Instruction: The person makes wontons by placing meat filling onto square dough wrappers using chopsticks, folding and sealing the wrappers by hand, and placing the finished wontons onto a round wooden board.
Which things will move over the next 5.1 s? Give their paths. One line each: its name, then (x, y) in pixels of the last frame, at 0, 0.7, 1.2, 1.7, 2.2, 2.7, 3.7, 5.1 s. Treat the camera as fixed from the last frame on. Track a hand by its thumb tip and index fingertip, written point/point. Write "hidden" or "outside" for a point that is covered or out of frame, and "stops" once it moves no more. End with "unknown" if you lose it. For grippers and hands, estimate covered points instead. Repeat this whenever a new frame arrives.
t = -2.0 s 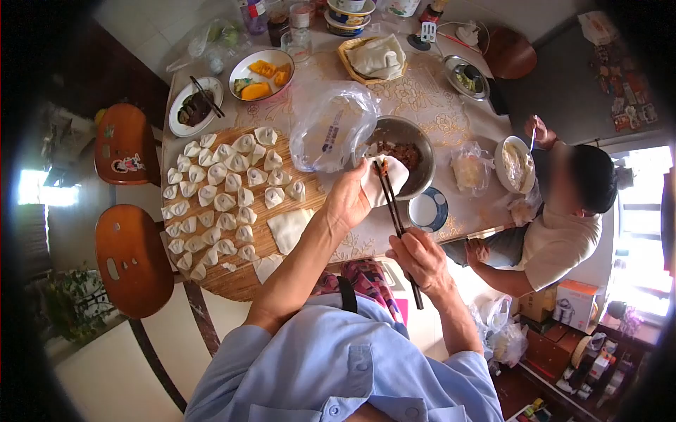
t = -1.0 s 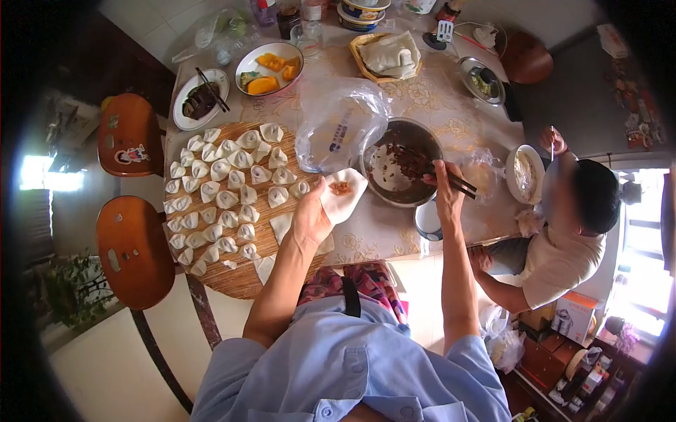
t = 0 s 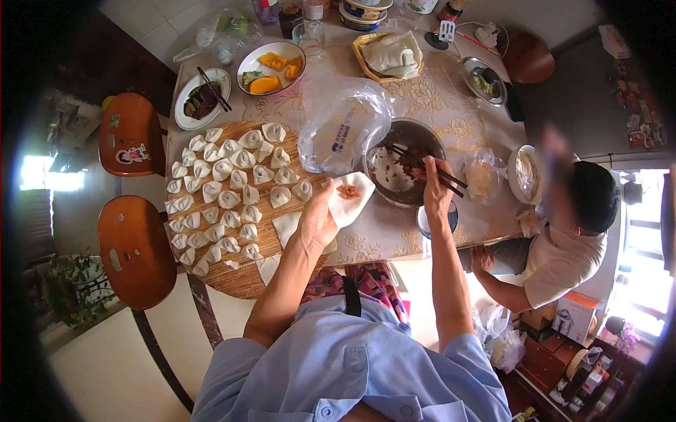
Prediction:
pair of dark chopsticks: (429, 169) (429, 176) (449, 222) (442, 213) (449, 210) (458, 192) (434, 176) (434, 191)
square wonton dough wrapper: (350, 196) (356, 190) (378, 186) (377, 193) (369, 194) (339, 191) (340, 198) (350, 191)
left hand: (330, 177)/(350, 178) (340, 172)/(357, 173) (364, 166)/(382, 167) (363, 167)/(387, 171) (354, 169)/(378, 175) (323, 171)/(344, 174) (325, 178)/(348, 182) (334, 171)/(353, 174)
right hand: (431, 159)/(426, 162) (445, 171)/(433, 170) (475, 223)/(460, 221) (480, 215)/(465, 216) (482, 203)/(469, 205) (460, 178)/(452, 180) (433, 168)/(430, 169) (456, 190)/(445, 188)

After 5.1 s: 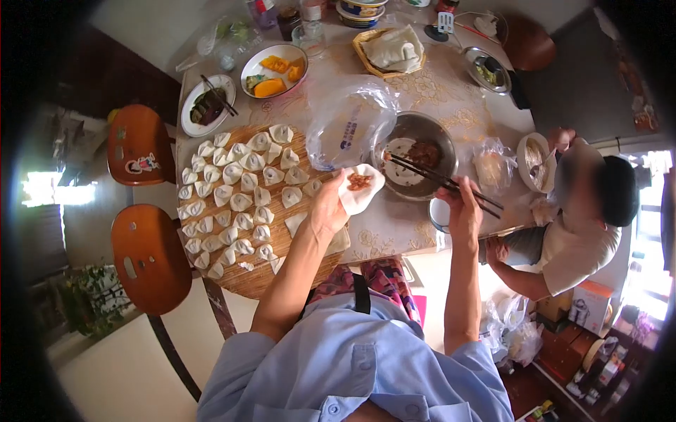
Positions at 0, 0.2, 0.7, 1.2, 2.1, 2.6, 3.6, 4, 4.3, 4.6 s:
pair of dark chopsticks: (444, 183) (440, 210) (429, 219) (439, 202) (463, 186) (448, 174) (471, 185) (456, 201) (449, 209) (452, 207)
square wonton dough wrapper: (360, 187) (365, 186) (359, 190) (348, 202) (327, 204) (341, 203) (364, 193) (377, 189) (379, 193) (374, 194)
left hand: (343, 168)/(362, 170) (348, 168)/(367, 168) (338, 171)/(363, 171) (327, 176)/(354, 181) (304, 188)/(323, 188) (322, 187)/(342, 187) (347, 175)/(361, 177) (361, 168)/(385, 169) (360, 170)/(387, 170) (354, 170)/(382, 171)
right hand: (465, 180)/(454, 179) (460, 211)/(450, 208) (464, 231)/(454, 235) (477, 193)/(464, 194) (460, 171)/(454, 174) (443, 162)/(441, 164) (495, 181)/(482, 179) (492, 196)/(476, 198) (483, 202)/(468, 202) (493, 204)/(478, 202)

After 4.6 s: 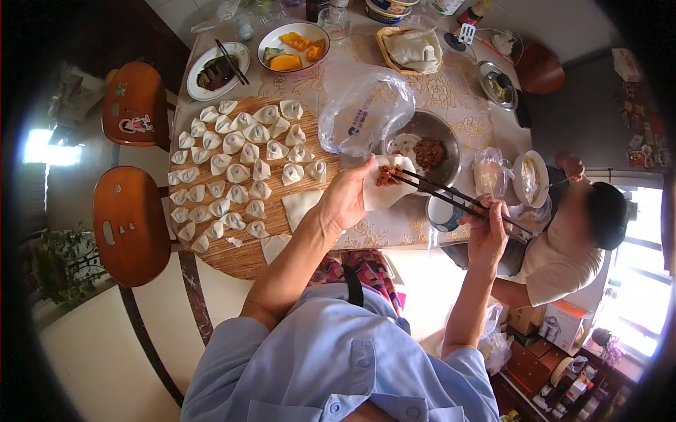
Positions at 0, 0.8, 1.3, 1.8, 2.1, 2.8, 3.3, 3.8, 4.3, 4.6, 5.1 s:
pair of dark chopsticks: (462, 204) (464, 206) (463, 220) (482, 213) (447, 200) (415, 175) stops
square wonton dough wrapper: (389, 180) (391, 185) (399, 202) (382, 217) (361, 205) (338, 218) (307, 288) (271, 405) outside outside (306, 397)
left hand: (373, 153)/(399, 159) (375, 157)/(400, 162) (390, 176)/(409, 185) (365, 193)/(389, 201) (346, 185)/(365, 188) (318, 205)/(338, 198) (276, 282)/(296, 267) (213, 369)/(234, 409) (234, 410)/(222, 401) (216, 411)/(226, 384) (244, 379)/(268, 370)
right hand: (499, 206)/(485, 203) (502, 210)/(488, 208) (501, 223)/(489, 222) (515, 224)/(505, 218) (438, 186)/(437, 180) (365, 212)/(360, 213) (358, 281)/(345, 287) (328, 409)/(314, 421) outside outside (391, 419)/(384, 403)

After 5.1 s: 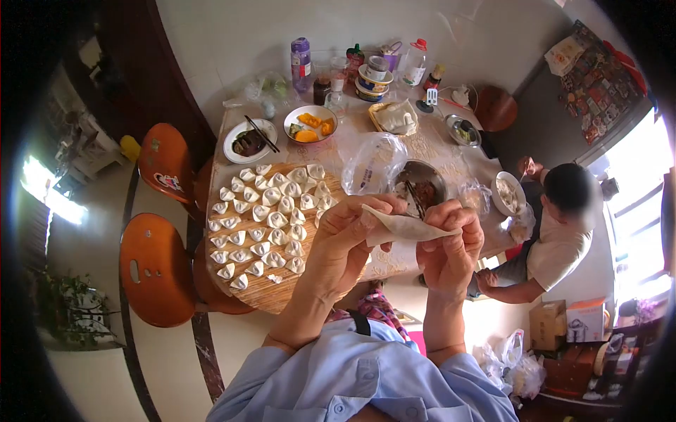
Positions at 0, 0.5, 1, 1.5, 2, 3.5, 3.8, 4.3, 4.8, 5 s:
square wonton dough wrapper: (405, 228) (424, 228) (435, 217) (416, 211) (424, 221) (395, 232) (387, 232) (372, 237) (296, 278) (286, 281)
left hand: (369, 218)/(383, 209) (420, 222)/(421, 217) (432, 211)/(437, 208) (410, 203)/(413, 201) (423, 212)/(424, 214) (391, 216)/(395, 223) (379, 216)/(384, 223) (364, 224)/(366, 232) (241, 277)/(246, 273) (215, 294)/(217, 290)
right hand: (454, 229)/(445, 221) (432, 227)/(439, 207) (435, 217)/(445, 195) (466, 235)/(464, 217) (455, 241)/(452, 223) (400, 232)/(400, 221) (390, 234)/(388, 225) (370, 238)/(369, 231) (291, 276)/(292, 267) (262, 289)/(262, 282)

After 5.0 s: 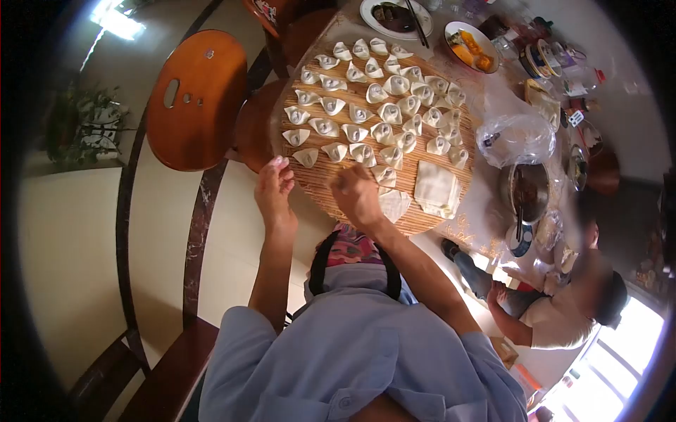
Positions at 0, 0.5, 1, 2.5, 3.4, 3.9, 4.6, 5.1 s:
pair of dark chopsticks: (520, 216) (520, 216) (520, 216) (541, 196) (551, 234) (547, 231) (529, 219) (530, 218)
square wonton dough wrapper: (368, 189) (331, 179) stops
square wonton dough wrapper: (435, 186) (435, 186) (438, 183) (496, 203) (495, 197) (493, 195) (493, 195) (505, 183)
left hand: (277, 165)/(279, 159) (322, 161)/(327, 157) (395, 175)/(401, 178) (508, 191)/(507, 193) (508, 186)/(507, 186) (505, 184)/(504, 185) (505, 187)/(505, 185) (521, 174)/(519, 174)
right hand: (336, 184)/(341, 175) (435, 198)/(437, 196) (427, 195)/(430, 193) (553, 189)/(550, 192) (556, 222)/(556, 222) (555, 222)/(553, 221) (542, 213)/(537, 213) (552, 220)/(544, 215)

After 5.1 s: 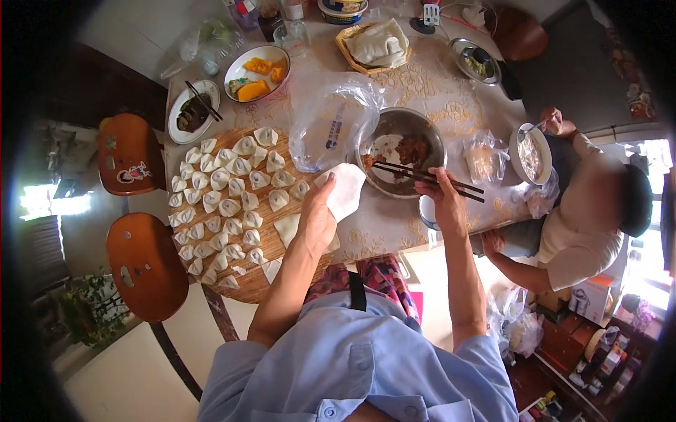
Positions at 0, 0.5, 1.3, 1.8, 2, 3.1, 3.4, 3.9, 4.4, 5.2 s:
pair of dark chopsticks: (428, 180) (453, 202) (436, 203) (436, 209) (423, 203) (422, 178) (415, 178) (414, 183) (388, 225) (422, 195)
square wonton dough wrapper: (342, 190) (370, 183) (344, 200) (335, 206) (341, 209) (337, 203) (342, 191) (344, 169) (347, 174) (346, 199)
left hand: (334, 177)/(344, 170) (354, 162)/(371, 158) (318, 175)/(349, 176) (307, 183)/(337, 181) (312, 182)/(343, 181) (321, 186)/(339, 185) (331, 176)/(340, 172) (332, 155)/(340, 149) (332, 161)/(344, 155) (322, 173)/(353, 173)
right hand: (443, 171)/(431, 172) (478, 199)/(464, 198) (482, 198)/(465, 199) (480, 194)/(466, 197) (463, 186)/(450, 188) (423, 170)/(419, 169) (413, 169)/(409, 169) (420, 175)/(411, 176) (387, 232)/(386, 222) (470, 188)/(454, 191)

